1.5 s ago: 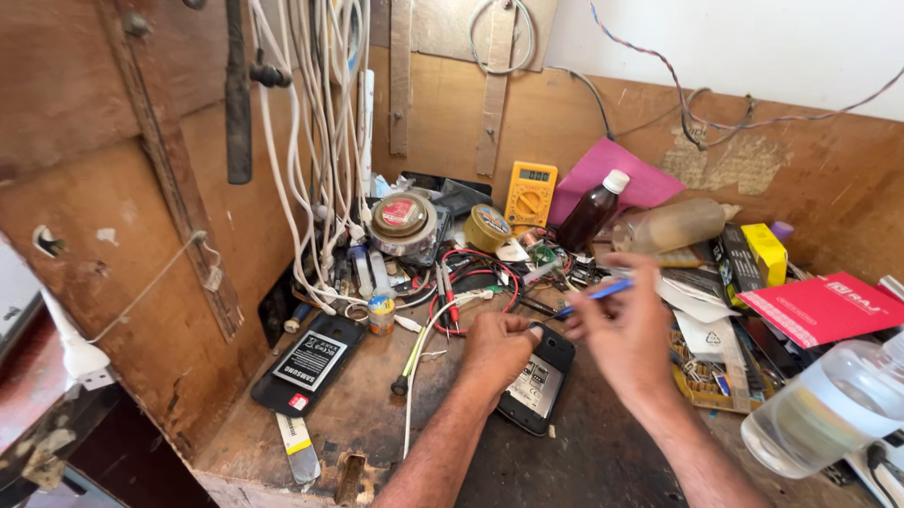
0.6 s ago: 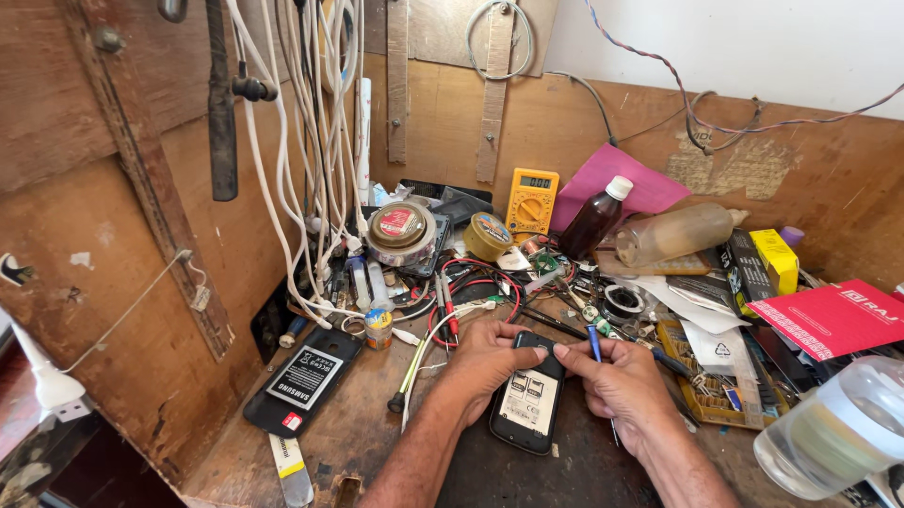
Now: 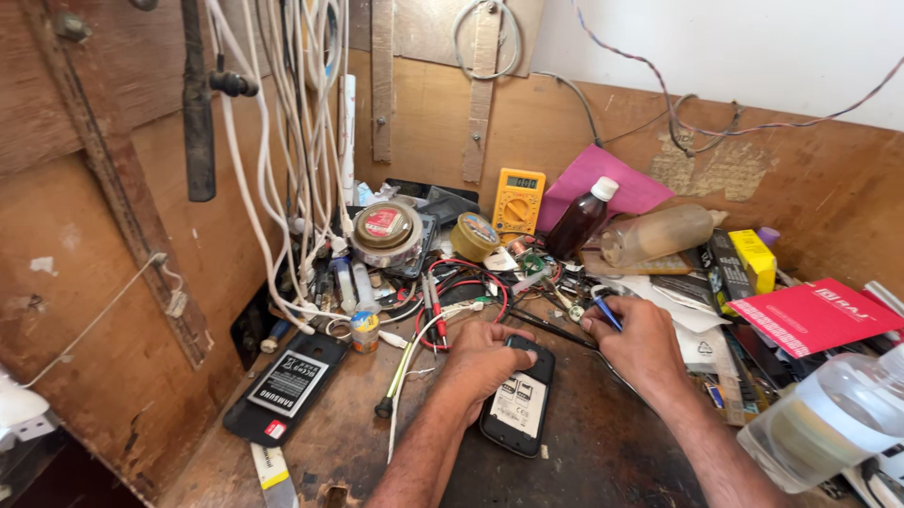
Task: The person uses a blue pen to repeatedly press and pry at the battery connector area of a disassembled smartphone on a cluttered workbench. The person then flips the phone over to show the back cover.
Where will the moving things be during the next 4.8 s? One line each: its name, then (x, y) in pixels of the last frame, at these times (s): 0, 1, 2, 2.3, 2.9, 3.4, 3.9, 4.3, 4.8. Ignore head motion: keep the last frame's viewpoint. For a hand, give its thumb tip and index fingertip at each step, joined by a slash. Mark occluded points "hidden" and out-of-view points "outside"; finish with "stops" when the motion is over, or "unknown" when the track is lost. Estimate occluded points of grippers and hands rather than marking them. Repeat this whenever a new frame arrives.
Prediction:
blue pen-style screwdriver: (612, 317) (586, 363) (594, 350) (570, 336) (566, 341) (576, 338) (570, 339) (613, 309) (594, 315)
right hand: (589, 323)/(590, 317) (563, 365)/(574, 355) (567, 344)/(568, 355) (546, 332)/(542, 338) (542, 334)/(542, 336) (552, 334)/(545, 330) (537, 335)/(543, 340) (609, 283)/(585, 288) (603, 306)/(630, 287)

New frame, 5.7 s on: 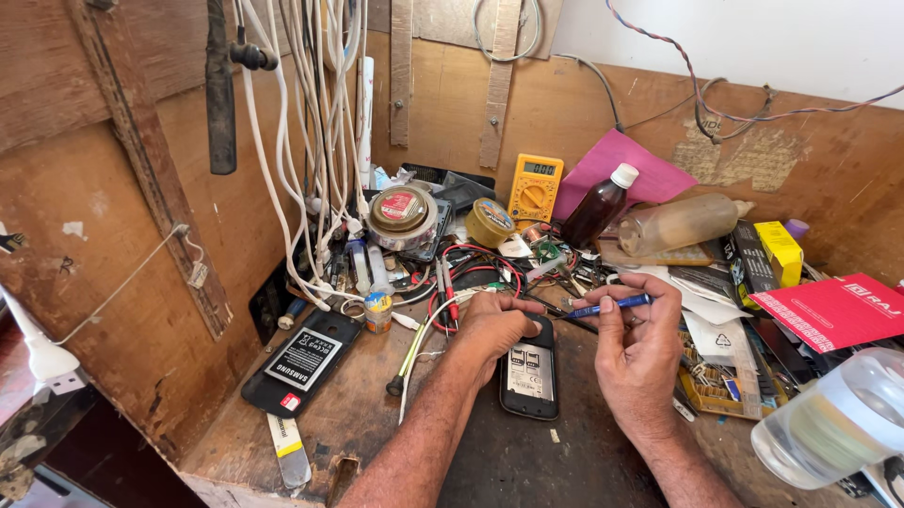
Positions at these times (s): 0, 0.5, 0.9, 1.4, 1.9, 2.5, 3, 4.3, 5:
blue pen-style screwdriver: (605, 306) (602, 306) (602, 306) (601, 305) (601, 298) (584, 289) (579, 289) stops
right hand: (605, 301)/(624, 279) (605, 300)/(621, 277) (604, 300)/(619, 279) (604, 296)/(623, 277) (593, 283)/(616, 277) (580, 288)/(591, 276) (563, 285)/(585, 272) stops

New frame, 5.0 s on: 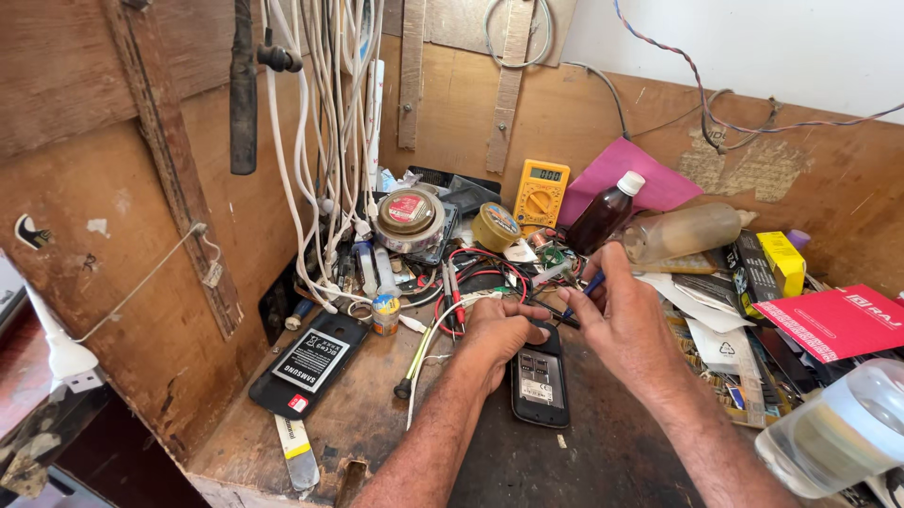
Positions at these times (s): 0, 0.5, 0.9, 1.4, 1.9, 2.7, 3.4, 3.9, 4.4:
blue pen-style screwdriver: (583, 294) (588, 293) (587, 293) (587, 295) (586, 290) (647, 308) (640, 337) (649, 376) (624, 386)
black smartphone with open back: (540, 377) (536, 378) (535, 379) (536, 377) (537, 376) (537, 375) (578, 338) (564, 332) (560, 335)
left hand: (547, 338)/(547, 317) (547, 339)/(549, 315) (546, 339)/(549, 315) (548, 337)/(549, 314) (548, 336)/(549, 313) (548, 337)/(544, 315) (598, 323)/(592, 283) (547, 336)/(560, 320) (549, 343)/(555, 316)
right hand: (568, 293)/(593, 276) (571, 296)/(595, 278) (571, 298)/(592, 278) (568, 297)/(582, 271) (572, 298)/(583, 276) (644, 289)/(676, 267) (602, 327)/(609, 314) (585, 347)/(600, 331) (576, 351)/(583, 336)

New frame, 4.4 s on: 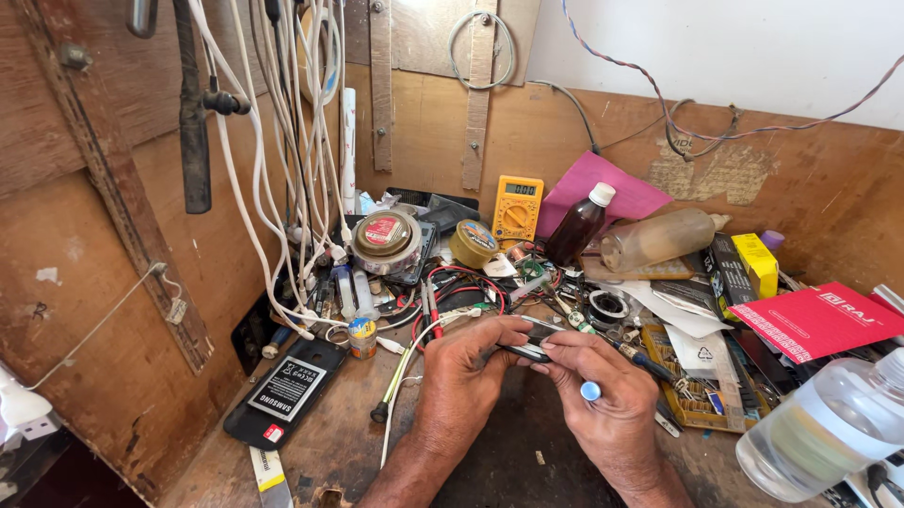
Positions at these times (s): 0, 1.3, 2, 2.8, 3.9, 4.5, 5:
blue pen-style screwdriver: (590, 394) (610, 314) (565, 307) stops
black smartphone with open back: (527, 347) (524, 394) stops
right hand: (544, 362)/(548, 347) (608, 309)/(609, 299) (566, 303)/(586, 265) (557, 303)/(578, 268) (544, 305)/(566, 258) (555, 309)/(579, 255) (556, 313)/(578, 259)

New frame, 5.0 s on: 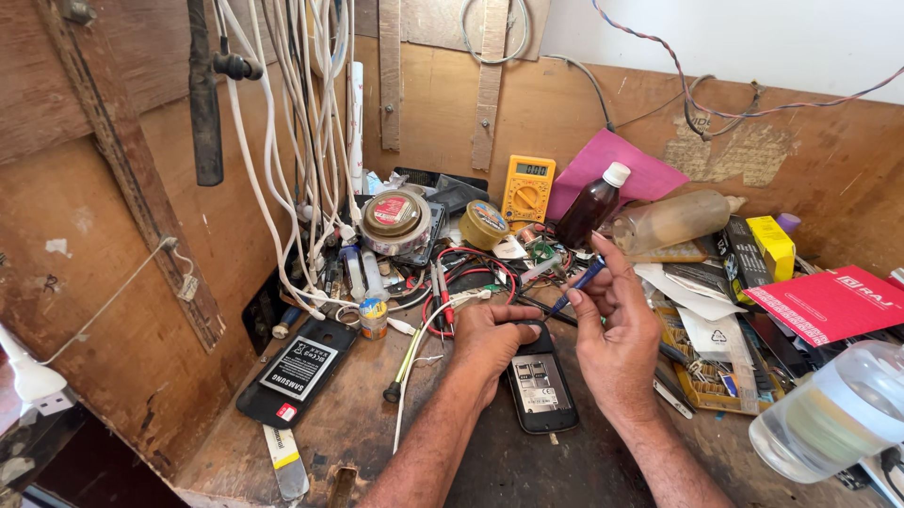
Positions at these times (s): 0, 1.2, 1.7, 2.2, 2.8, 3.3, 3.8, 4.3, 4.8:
blue pen-style screwdriver: (576, 286) (574, 291) (577, 289) (577, 284) (585, 285) (622, 290) (644, 309) (626, 319) (593, 337)
left hand: (538, 335)/(539, 314) (538, 334)/(531, 310) (536, 335)/(530, 311) (537, 335)/(530, 309) (537, 335)/(530, 311) (536, 333)/(531, 308) (541, 333)/(528, 307) (539, 330)/(522, 299) (541, 310)/(531, 300)
right hand: (572, 295)/(597, 240) (562, 287)/(588, 241) (574, 288)/(593, 238) (567, 292)/(595, 239) (583, 293)/(615, 231) (619, 293)/(625, 267) (623, 303)/(628, 302) (596, 307)/(595, 330) (555, 338)/(563, 347)

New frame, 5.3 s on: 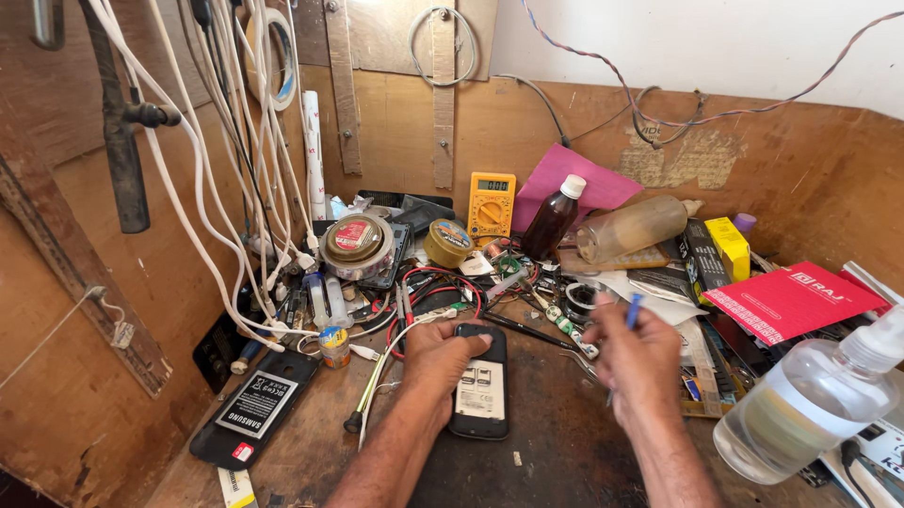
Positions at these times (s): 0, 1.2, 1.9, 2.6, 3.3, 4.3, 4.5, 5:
blue pen-style screwdriver: (624, 336) (630, 337) (590, 330) (635, 311) (564, 324) (597, 290) (568, 299) (565, 289)
narrow white-green circuit board strip: (568, 329) (568, 329) (568, 329) (582, 289) (583, 287) hidden hidden hidden
thin black hand tool: (528, 330) (528, 330) (528, 330) (528, 330) (528, 330) (578, 269) (578, 276) hidden
right hand: (603, 300)/(595, 315) (609, 347)/(623, 336) (582, 347)/(593, 334) (613, 319)/(631, 305) (548, 333)/(563, 325) (582, 293)/(573, 289) (560, 305)/(549, 305) (554, 295)/(547, 288)

